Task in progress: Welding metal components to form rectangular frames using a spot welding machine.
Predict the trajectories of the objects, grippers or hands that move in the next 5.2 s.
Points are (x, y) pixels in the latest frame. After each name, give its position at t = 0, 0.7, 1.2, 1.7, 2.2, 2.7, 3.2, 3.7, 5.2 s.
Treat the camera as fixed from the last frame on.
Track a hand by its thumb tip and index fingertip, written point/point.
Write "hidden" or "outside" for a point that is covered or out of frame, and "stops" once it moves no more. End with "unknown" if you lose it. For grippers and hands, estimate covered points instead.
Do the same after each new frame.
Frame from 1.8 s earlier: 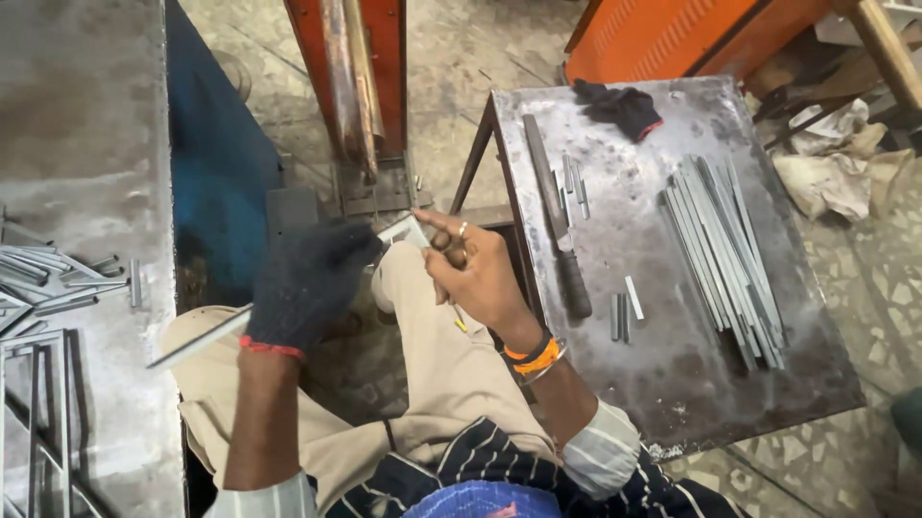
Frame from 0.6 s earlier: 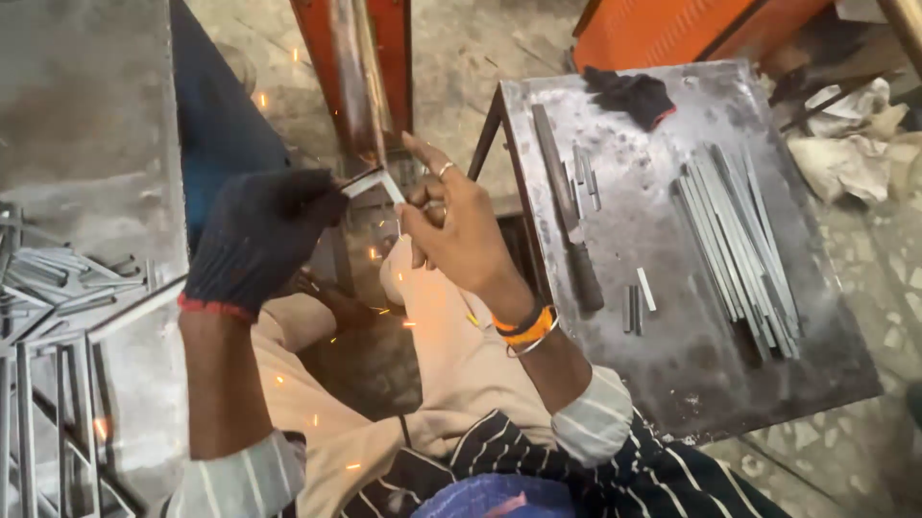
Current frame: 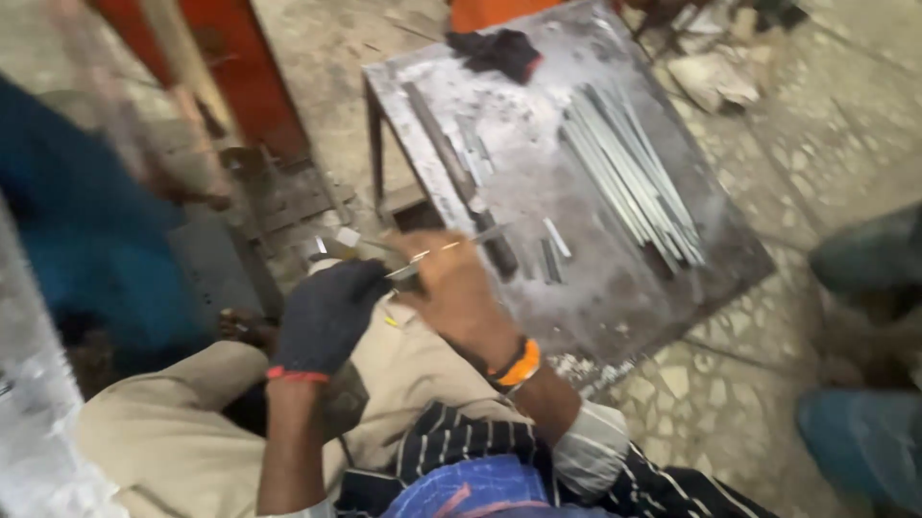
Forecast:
long metal frame strip: (411, 266) (598, 244) (598, 234) (604, 232) (488, 223) (428, 194) (357, 177) (353, 170) (381, 243)
short metal strip: hidden hidden hidden (671, 282) (642, 263) (595, 234) (507, 180) (505, 168) (484, 148)
short metal strip: (556, 237) hidden hidden hidden (421, 207) (306, 218) (210, 224) (223, 216) (243, 275)
left hand: (376, 286)/(374, 272) (446, 262)/(439, 256) (472, 270)/(465, 260) (473, 267)/(467, 260) (443, 230)/(430, 206) (318, 235)/(294, 197) (205, 237)/(183, 219) (216, 231)/(193, 216) (375, 247)/(392, 239)
right hand: (401, 286)/(405, 227) (567, 229)/(577, 223) (566, 228)/(572, 229) (576, 221)/(582, 221) (442, 212)/(453, 216) (395, 197)/(399, 172) (289, 210)/(266, 165) (283, 208)/(274, 175) (443, 203)/(426, 223)

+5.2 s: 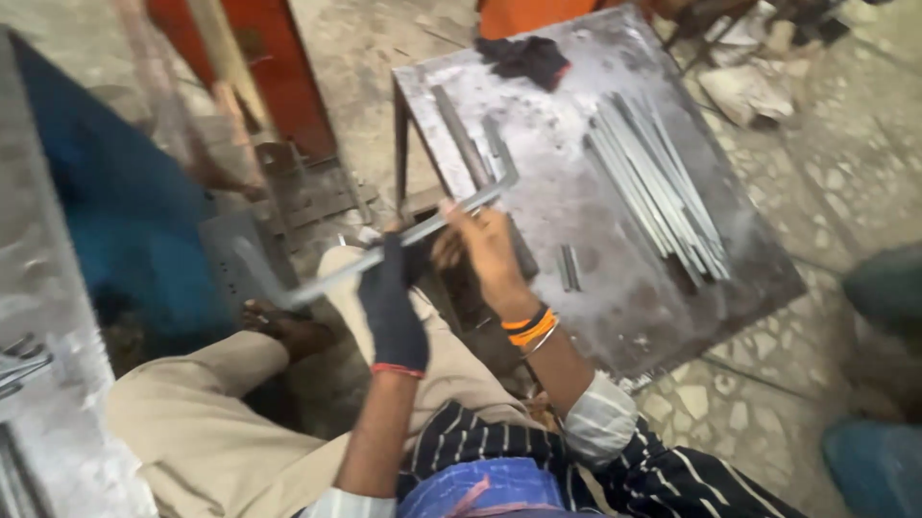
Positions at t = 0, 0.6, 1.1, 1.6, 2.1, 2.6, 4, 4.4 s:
long metal frame strip: (396, 242) (399, 250) (435, 254) (422, 258) (413, 270) (304, 372) (245, 369) (330, 311)
short metal strip: (500, 151) (515, 209) (556, 236) (541, 238) (526, 340) (430, 462) (381, 466) (415, 386)
short metal strip: (259, 270) (284, 228) (333, 212) (317, 217) (358, 153) (240, 221) (165, 218) (198, 246)
bunch of long metal strips: (634, 201) (627, 190) (564, 202) (564, 203) (547, 210) stops
long metal strip: hidden hidden hidden (553, 203) (548, 183) (398, 311) (321, 307) (357, 237)
left hand: (391, 245)/(407, 239) (395, 242)/(407, 238) (430, 246)/(445, 246) (418, 250)/(434, 251) (408, 251)/(420, 248) (288, 336)/(237, 290) (227, 333)/(173, 289) (328, 329)/(314, 302)
right hand: (458, 204)/(440, 224) (604, 189)/(644, 169) (552, 220)/(568, 196) (537, 210)/(550, 203) (541, 165)/(573, 133) (367, 282)/(362, 228) (282, 275)/(266, 217) (312, 252)/(271, 200)

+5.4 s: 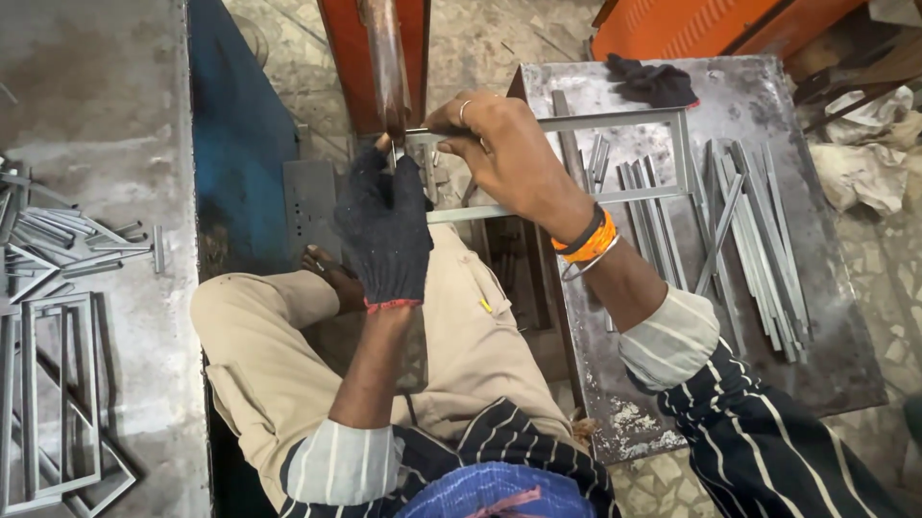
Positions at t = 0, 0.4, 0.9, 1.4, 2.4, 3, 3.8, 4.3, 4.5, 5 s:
long metal frame strip: (540, 204) (540, 202) (545, 217) (402, 229) (259, 208) (255, 214) (257, 208) (268, 228) (213, 263) outside
short metal strip: (681, 151) (682, 147) (676, 157) (550, 243) (432, 189) (435, 183) (435, 183) (440, 190) (403, 228) hidden
short metal strip: (399, 165) (396, 167) (399, 197) (262, 300) (122, 304) (117, 314) (127, 315) (137, 330) (47, 383) hidden
long metal strip: (545, 124) (542, 122) (536, 136) (417, 309) (298, 285) (302, 287) (303, 283) (318, 296) (255, 339) (91, 388)
left hand: (408, 166)/(390, 139) (408, 166)/(392, 141) (381, 181)/(383, 163) (432, 213)/(438, 209) (238, 172)/(296, 227) (233, 162)/(289, 226) (229, 151)/(290, 223) (272, 175)/(319, 208) (279, 215)/(295, 224) (79, 420)/(50, 425)
right hand: (450, 145)/(436, 124) (448, 147)/(434, 126) (442, 155)/(429, 137) (341, 247)/(326, 212) (415, 177)/(424, 140) (420, 167)/(421, 138) (418, 157)/(419, 130) (422, 176)/(451, 123) (402, 216)/(423, 205) (355, 329)/(359, 325)

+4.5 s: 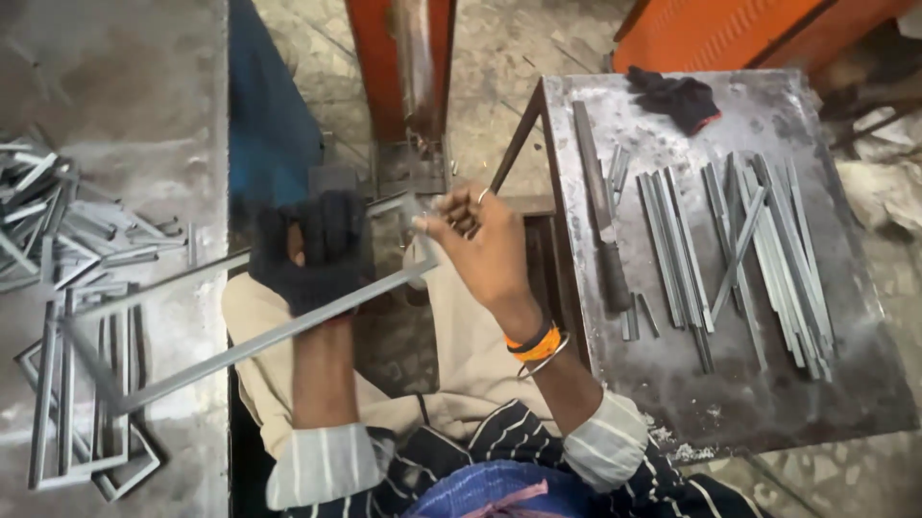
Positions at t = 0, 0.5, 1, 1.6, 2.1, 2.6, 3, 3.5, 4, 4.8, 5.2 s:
long metal frame strip: (242, 260) (36, 400) hidden hidden hidden hidden hidden hidden hidden hidden hidden
long metal strip: (278, 334) (125, 374) hidden hidden hidden hidden hidden hidden hidden hidden hidden
long metal frame strip: hidden hidden hidden (676, 242) (530, 240) (486, 238) (408, 237) (326, 230) (248, 205) (273, 204) (456, 221)
short metal strip: (648, 315) (648, 315) (648, 315) (648, 315) (648, 315) (662, 275) (534, 195) (471, 188) (413, 161) (433, 157) (587, 201)
left hand: (305, 217)/(319, 226) (112, 404)/(87, 407) (313, 271)/(300, 272) (535, 258)/(521, 255) (542, 211)/(542, 212) (515, 207)/(514, 207) (455, 216)/(451, 200) (390, 209)/(390, 196) (330, 175)/(321, 171) (349, 178)/(344, 173) (429, 231)/(426, 219)
right hand: (421, 222)/(442, 212) (372, 329)/(375, 325) (542, 272)/(548, 273) (673, 246)/(678, 249) (587, 282)/(592, 280) (658, 268)/(661, 274) (530, 217)/(538, 184) (467, 207)/(468, 166) (412, 177)/(412, 139) (432, 174)/(447, 112) (574, 216)/(604, 171)

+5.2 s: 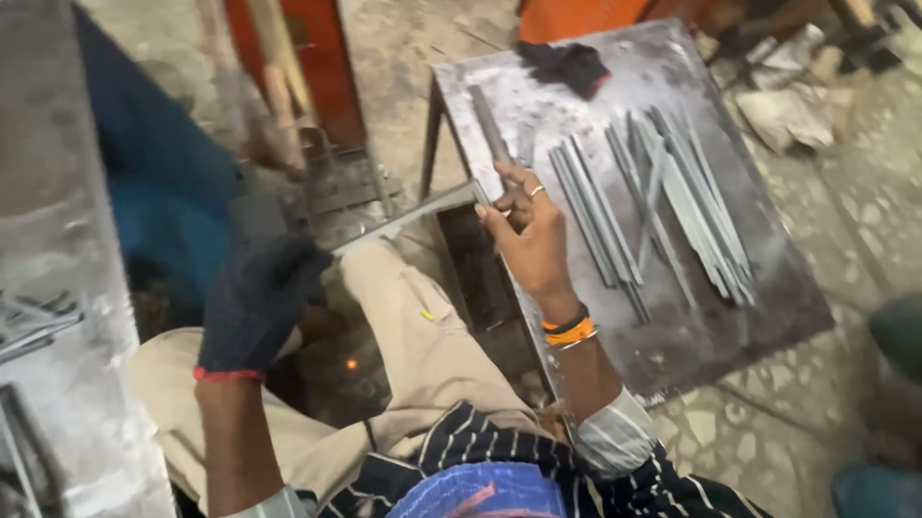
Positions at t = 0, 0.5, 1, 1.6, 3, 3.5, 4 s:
long metal frame strip: (353, 245) (559, 277) (611, 278) (603, 262) (438, 169) stops
short metal strip: (483, 199) (656, 337) (659, 357) hidden (574, 193) (582, 183) (578, 184)
short metal strip: hidden hidden hidden (545, 235) (299, 202) stops
left hand: (325, 261)/(321, 249) (501, 272)/(500, 253) (508, 263)/(505, 245) (511, 262)/(501, 236) (309, 216)/(289, 185) stops
right hand: (476, 215)/(495, 166) (547, 281)/(542, 257) (587, 262)/(600, 256) (555, 238)/(566, 241) (374, 188)/(370, 161) stops

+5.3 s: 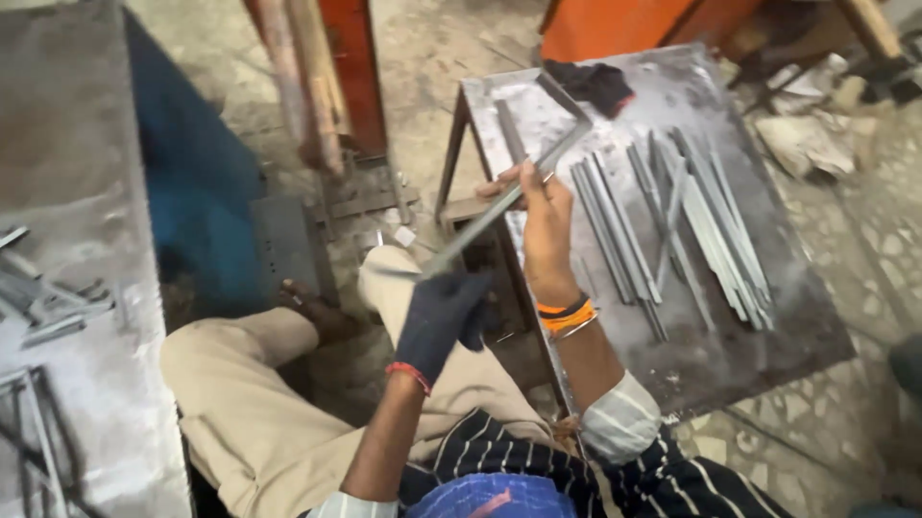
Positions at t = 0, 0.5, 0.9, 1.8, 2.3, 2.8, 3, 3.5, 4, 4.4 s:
long metal frame strip: (507, 199) (472, 254) (475, 267) (469, 270) (398, 312) (335, 338) (331, 339) (322, 339) stops
short metal strip: (563, 96) (576, 208) (597, 285) (561, 358) (491, 428) (443, 453) (438, 454) (429, 455) (424, 449) (437, 444)
short metal strip: (396, 273) (360, 240) (393, 199) (443, 154) (384, 158) (303, 184) (295, 184) (290, 182) (292, 175) (287, 181)
long metal strip: hidden hidden (624, 225) (629, 214) (512, 262) (412, 295) (405, 294) (400, 296) (402, 288) (404, 289)
left hand: (473, 270)/(482, 286) (456, 253)/(470, 252) (462, 256)/(473, 261) (467, 251)/(479, 244) (396, 275)/(358, 224) (329, 304)/(286, 256) (328, 304)/(288, 258) (318, 302)/(281, 256) (313, 290)/(284, 247) (316, 291)/(282, 248)
right hand: (522, 169)/(502, 181) (551, 256)/(551, 249) (604, 230)/(618, 224) (628, 212)/(633, 209) (506, 231)/(512, 191) (390, 273)/(386, 224) (383, 276)/(378, 226) (375, 272)/(370, 221) (379, 266)/(373, 216) (380, 264)/(372, 214)

